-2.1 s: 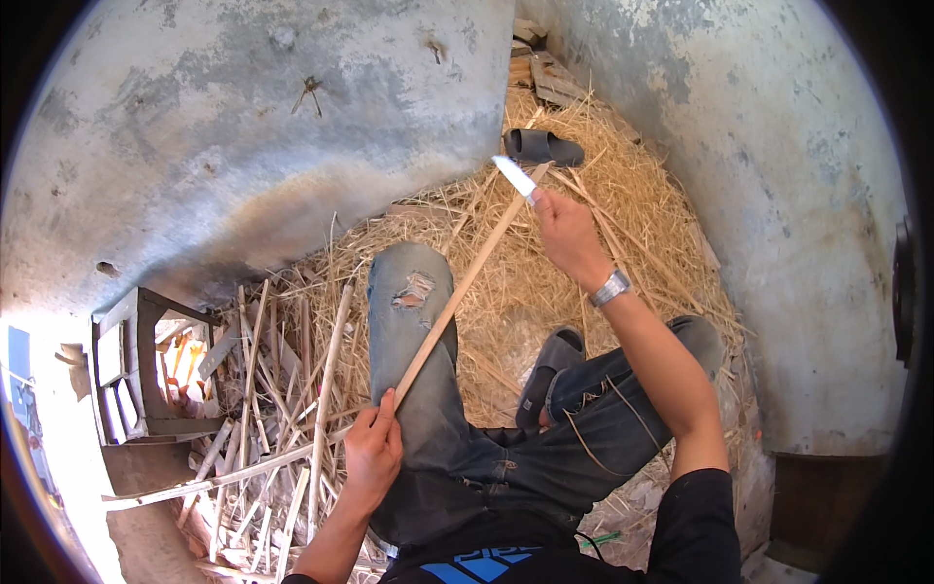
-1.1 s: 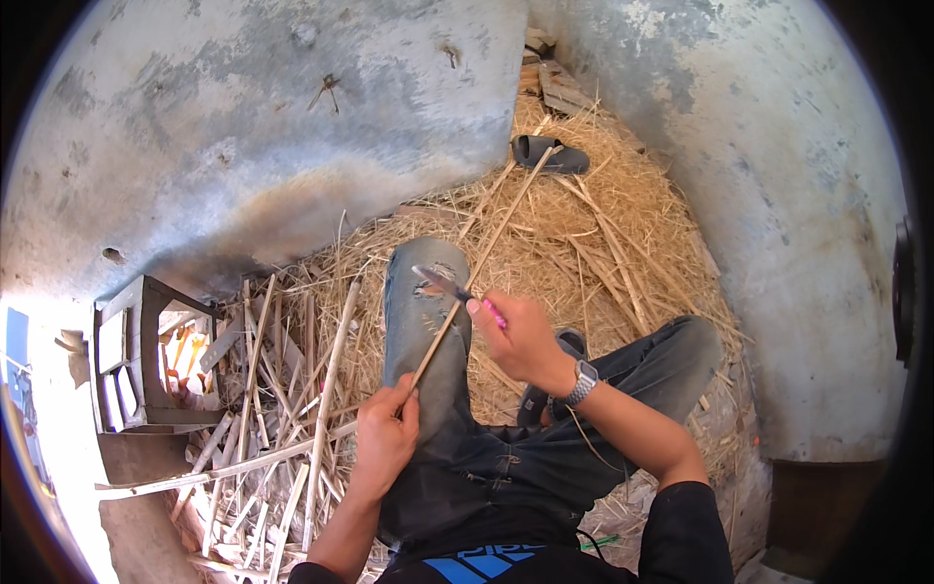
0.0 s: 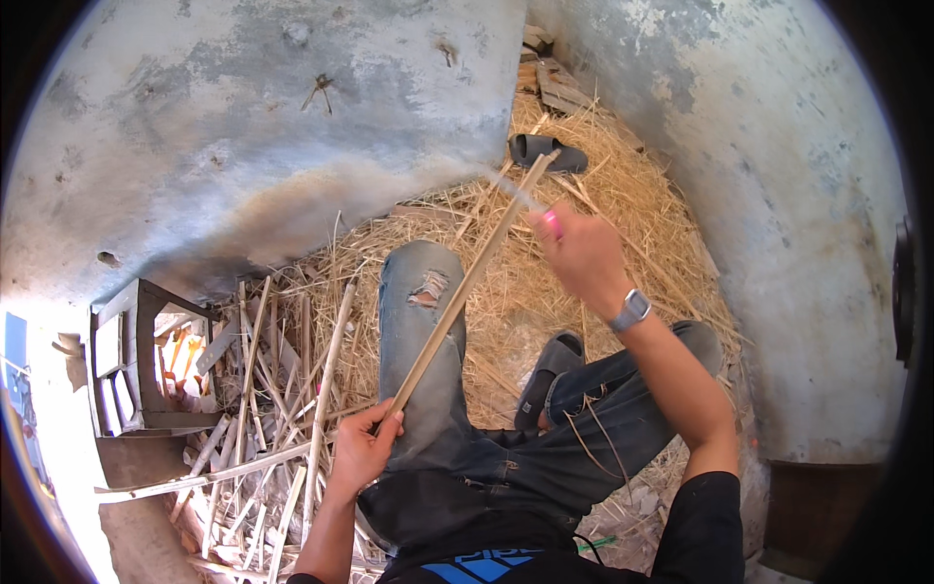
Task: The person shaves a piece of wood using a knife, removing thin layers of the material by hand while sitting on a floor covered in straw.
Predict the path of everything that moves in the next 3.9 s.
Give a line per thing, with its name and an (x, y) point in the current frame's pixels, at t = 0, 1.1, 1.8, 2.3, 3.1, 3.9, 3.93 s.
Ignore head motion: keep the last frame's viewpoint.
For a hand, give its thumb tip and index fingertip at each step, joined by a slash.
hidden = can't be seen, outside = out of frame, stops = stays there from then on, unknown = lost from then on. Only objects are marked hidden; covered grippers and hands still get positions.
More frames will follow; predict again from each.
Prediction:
knife with pink handle: (531, 204) (499, 259) (437, 324) (456, 320) (463, 328) (594, 176) (602, 180)
long flat wooden strip: (457, 301) (452, 296) (418, 291) (423, 281) (418, 285) (467, 340) (458, 327)
left hand: (398, 417)/(403, 408) (393, 415)/(401, 414) (389, 391)/(400, 402) (400, 369)/(412, 381) (400, 372)/(410, 388) (408, 433)/(416, 446) (405, 438)/(413, 450)
right hand: (527, 230)/(550, 239) (496, 270)/(525, 270) (441, 339)/(473, 318) (462, 336)/(492, 329) (468, 330)/(504, 322) (592, 193)/(603, 218) (601, 184)/(610, 213)

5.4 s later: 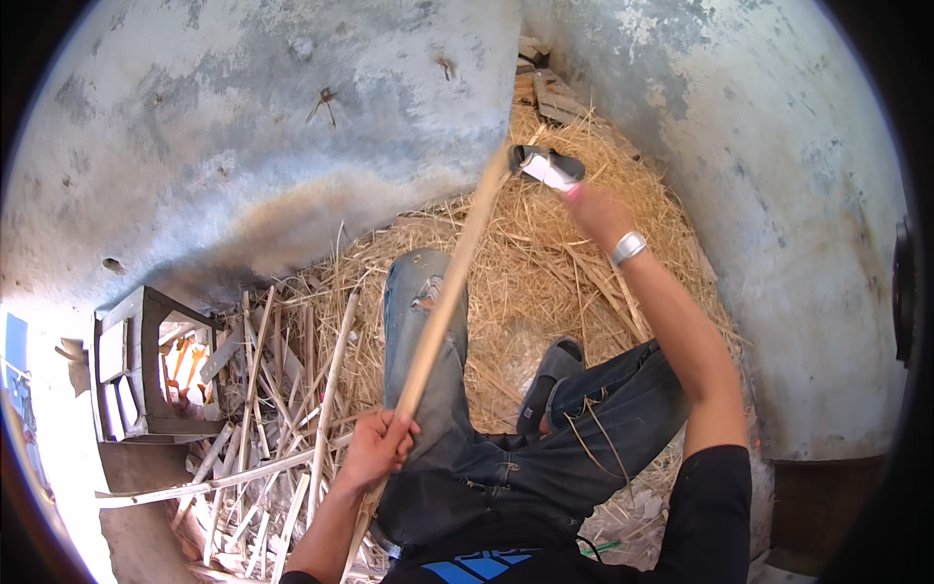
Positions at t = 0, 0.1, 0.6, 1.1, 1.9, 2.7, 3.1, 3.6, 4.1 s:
knife with pink handle: (559, 180) (608, 150) (561, 228) (517, 237) (529, 184) (557, 153) (526, 160) (533, 165) (568, 150)
long flat wooden strip: (439, 317) (451, 325) (434, 310) (435, 317) (434, 316) (435, 310) (437, 308) (434, 306) (466, 284)
left hand: (408, 421)/(415, 440) (405, 430)/(413, 448) (397, 422)/(407, 438) (397, 421)/(406, 441) (396, 424)/(405, 445) (389, 423)/(399, 445) (388, 422)/(398, 444) (389, 420)/(399, 440) (369, 429)/(370, 430)
right hand: (561, 193)/(583, 205) (607, 152)/(622, 178) (556, 245)/(574, 256) (516, 245)/(544, 259) (529, 196)/(556, 205) (556, 150)/(554, 189) (505, 171)/(517, 179) (505, 177)/(525, 190) (547, 159)/(546, 188)

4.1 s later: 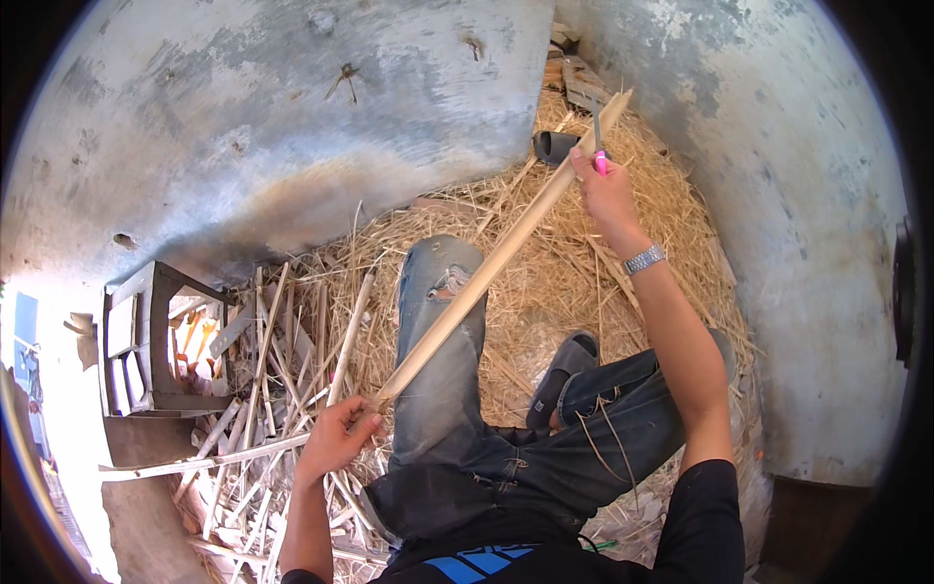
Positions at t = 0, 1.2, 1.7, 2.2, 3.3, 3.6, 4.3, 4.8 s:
knife with pink handle: (598, 142) (505, 299) (483, 343) (674, 166) (591, 203) (506, 307) (509, 314) (470, 325)
long flat wooden strip: (486, 274) (467, 254) (467, 253) (486, 298) (468, 273) (470, 273) (464, 273) (473, 269)
left hand: (378, 417)/(378, 418) (425, 365)/(425, 371) (425, 367)/(429, 374) (415, 429)/(416, 438) (410, 417)/(413, 427) (408, 415)/(411, 423) (412, 390)/(427, 413) (423, 378)/(426, 405)
right hand: (577, 149)/(574, 179) (508, 314)/(537, 318) (490, 352)/(521, 347) (674, 171)/(676, 205) (591, 215)/(604, 241) (513, 314)/(541, 319) (499, 316)/(527, 331) (476, 324)/(507, 330)

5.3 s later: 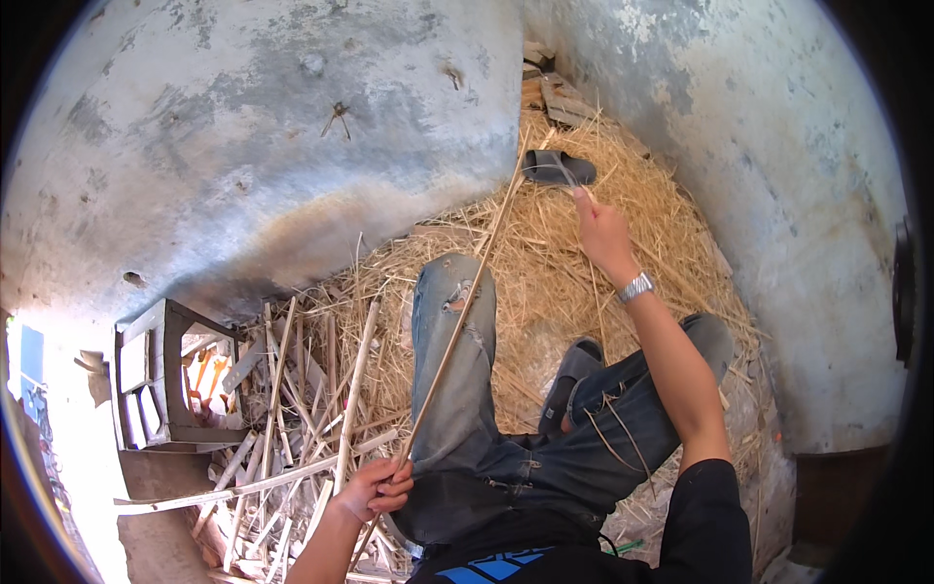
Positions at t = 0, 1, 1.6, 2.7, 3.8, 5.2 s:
knife with pink handle: (571, 180) (620, 199) (526, 241) (465, 373) (491, 297) (469, 359)
long flat wooden strip: (460, 324) (470, 374) (474, 305) (477, 287) (462, 300) (475, 321)
left hand: (393, 455)/(391, 482) (367, 514)/(364, 533) (429, 407)/(441, 429) (441, 385)/(450, 409) (422, 410)/(429, 436) (419, 435)/(422, 462)
right hand: (575, 195)/(585, 232) (617, 190)/(622, 229) (538, 256)/(552, 269) (465, 385)/(496, 382) (488, 315)/(511, 323) (479, 358)/(504, 355)

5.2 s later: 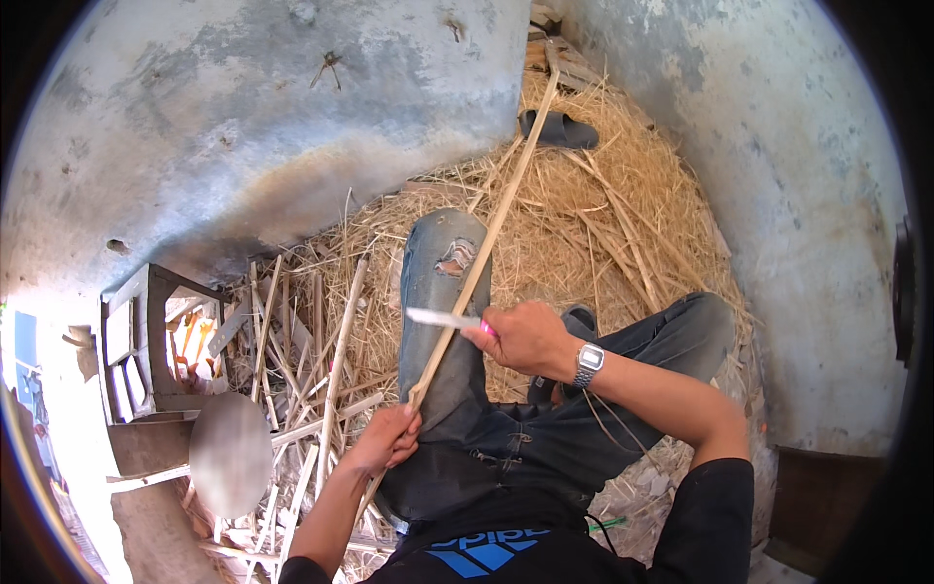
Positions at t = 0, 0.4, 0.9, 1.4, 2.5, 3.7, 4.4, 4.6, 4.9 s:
knife with pink handle: (463, 323) (557, 176) (643, 121) (580, 126) (464, 315) (449, 314) (499, 268) (450, 348) (511, 221)
long flat wooden strip: (471, 282) (461, 304) (455, 303) (459, 300) (451, 249) (470, 270) (469, 287) (473, 283) (467, 290)
left hand: (407, 402)/(410, 431) (369, 447)/(368, 471) (347, 451)/(349, 471) (347, 433)/(358, 459) (393, 351)/(398, 396) (422, 349)/(414, 386) (424, 367)/(418, 404) (421, 366)/(418, 404) (413, 377)/(410, 417)
right hand: (474, 322)/(500, 320) (562, 185)/(575, 206) (635, 120)/(636, 149) (596, 129)/(596, 156) (477, 326)/(482, 339) (457, 320)/(480, 320) (505, 278)/(529, 281) (459, 356)/(484, 346) (513, 235)/(533, 242)

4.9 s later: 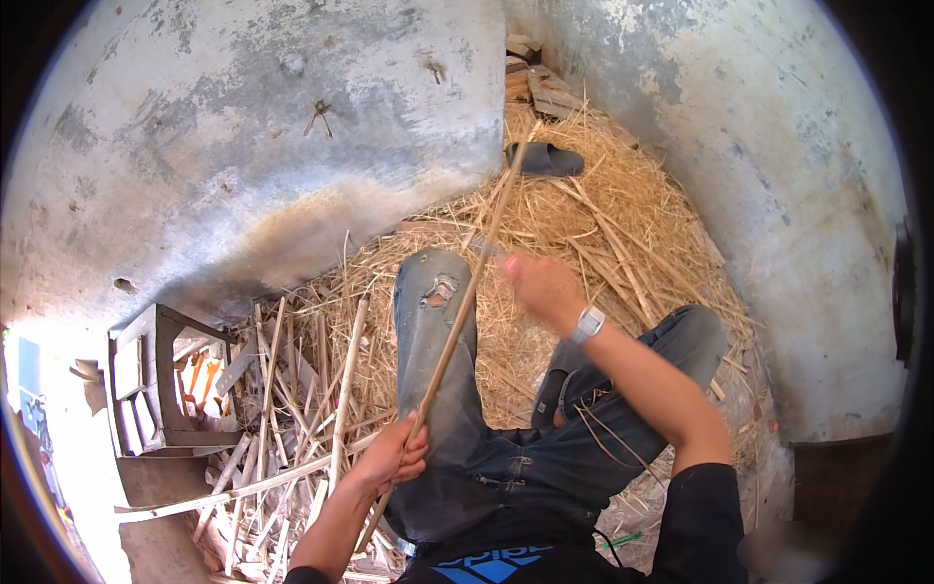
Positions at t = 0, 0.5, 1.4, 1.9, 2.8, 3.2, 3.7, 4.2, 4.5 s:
knife with pink handle: (496, 255) (529, 218) (563, 161) (563, 165) (519, 211) (534, 232) (524, 229) (504, 227) (564, 184)
long flat wooden strip: (458, 324) (452, 320) (456, 324) (467, 308) (449, 312) (463, 303) (469, 279) (461, 305) (466, 301)
left hand: (412, 410)/(411, 447) (378, 447)/(371, 480) (352, 457)/(351, 486) (357, 434)/(357, 464) (342, 439)/(339, 472) (356, 421)/(354, 454) (379, 398)/(378, 436) (352, 430)/(350, 465) (354, 422)/(352, 458)
right hand: (499, 269)/(519, 274) (533, 229)/(547, 235) (546, 172)/(562, 201) (563, 179)/(567, 204) (533, 220)/(543, 238) (545, 240)/(553, 260) (542, 237)/(545, 253) (520, 236)/(534, 255) (572, 195)/(573, 214)

